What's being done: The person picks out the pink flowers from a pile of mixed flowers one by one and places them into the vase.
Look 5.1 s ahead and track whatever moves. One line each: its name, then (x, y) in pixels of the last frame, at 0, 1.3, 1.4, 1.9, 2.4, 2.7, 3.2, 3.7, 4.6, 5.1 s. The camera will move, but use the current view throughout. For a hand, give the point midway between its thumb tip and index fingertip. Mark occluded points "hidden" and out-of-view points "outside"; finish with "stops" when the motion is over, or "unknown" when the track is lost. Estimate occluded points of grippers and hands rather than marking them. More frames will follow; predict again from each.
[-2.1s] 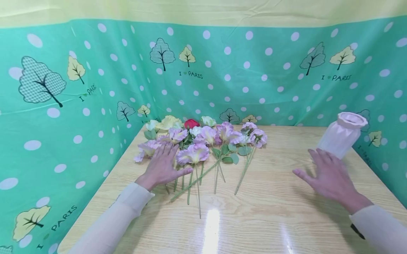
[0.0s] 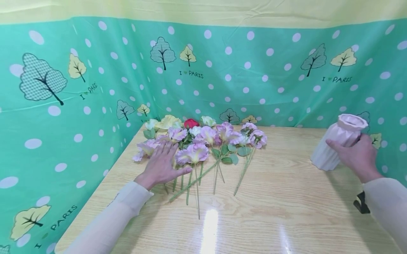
white ribbed vase: (338, 142) (307, 141) (303, 140) (295, 139) stops
right hand: (344, 140) (309, 136) (306, 136) (297, 136) unknown

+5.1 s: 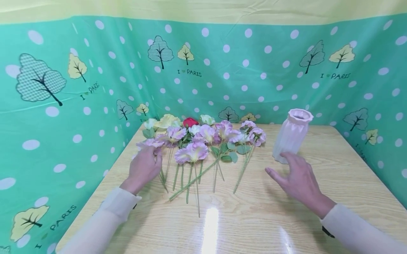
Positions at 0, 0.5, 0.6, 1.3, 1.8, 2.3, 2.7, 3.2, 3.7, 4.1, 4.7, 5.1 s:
pink iris flower: (150, 145) (150, 145) (150, 145) (150, 148) (153, 139) (161, 127) (168, 122) (185, 117) (201, 117) (214, 117) (228, 119) (237, 120)
left hand: (156, 153) (152, 173) (152, 174) (151, 176) (153, 170) (163, 161) (171, 156) (186, 154) (201, 157) (211, 157) (224, 160) (231, 162)
right hand: (273, 163) (273, 163) (273, 163) (273, 166) (273, 168) (271, 168) (271, 168) (270, 168) (269, 167) (266, 166) (261, 164) (254, 162)

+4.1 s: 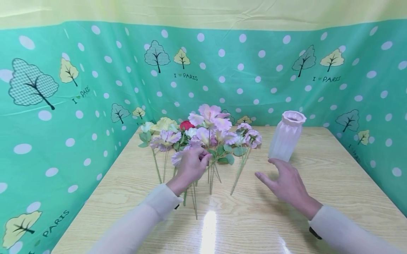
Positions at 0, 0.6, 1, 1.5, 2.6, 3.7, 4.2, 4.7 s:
pink iris flower: (211, 119) (224, 120) (233, 122) (242, 124) (250, 126) (281, 105) (300, 87) (322, 71)
left hand: (208, 159) (221, 162) (228, 163) (235, 164) (238, 167) (225, 169) (222, 169) (221, 170)
right hand: (262, 167) (257, 165) (250, 163) (245, 158) (240, 155) (267, 134) (282, 118) (300, 102)

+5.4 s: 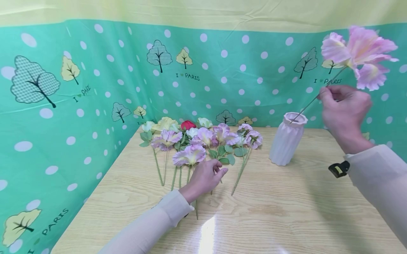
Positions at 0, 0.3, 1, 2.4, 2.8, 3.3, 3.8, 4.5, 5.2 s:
pink iris flower: (359, 54) (368, 53) (325, 83) (294, 108) stops
pink rose stem with two blooms and a bud: (251, 138) (251, 138) (251, 138) (251, 138) (251, 138) (251, 138) (251, 138) (250, 136) (253, 124)
left hand: (224, 170) (223, 170) (225, 170) (231, 171) (233, 173) (237, 174) (238, 179) (231, 179) (236, 176)
right hand: (323, 86) (327, 84) (305, 109) (295, 130) (287, 142) (279, 155) (276, 160) (274, 163) (272, 163)

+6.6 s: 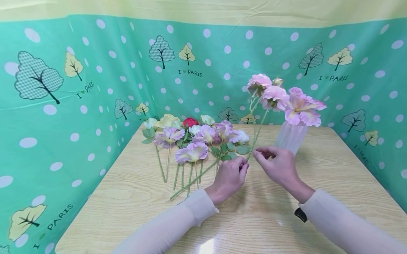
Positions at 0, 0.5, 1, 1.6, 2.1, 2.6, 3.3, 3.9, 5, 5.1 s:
pink rose stem with two blooms and a bud: (268, 94) (281, 93) (285, 93) (307, 77) (331, 65) (360, 47) (392, 22) (393, 17) (313, 56) (306, 58)
left hand: (246, 167) (248, 167) (250, 166) (246, 166) (233, 164) (228, 165) stops
right hand: (254, 152) (255, 150) (257, 149) (273, 140) (293, 129) (311, 116) (332, 98) (336, 86) (304, 110) (303, 112)

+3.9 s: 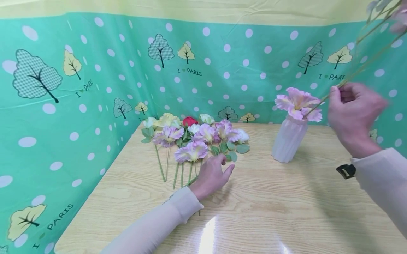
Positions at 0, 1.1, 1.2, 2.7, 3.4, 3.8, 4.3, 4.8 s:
pink rose stem with two blooms and a bud: (393, 16) (313, 55) (306, 57) (303, 89) stops
left hand: (229, 165) (229, 165) (229, 165) (223, 165) (219, 165) (211, 166) (196, 174) (191, 182)
right hand: (336, 85) (303, 109) (303, 111) (293, 129) (274, 151) (271, 156) (267, 158) (268, 159)

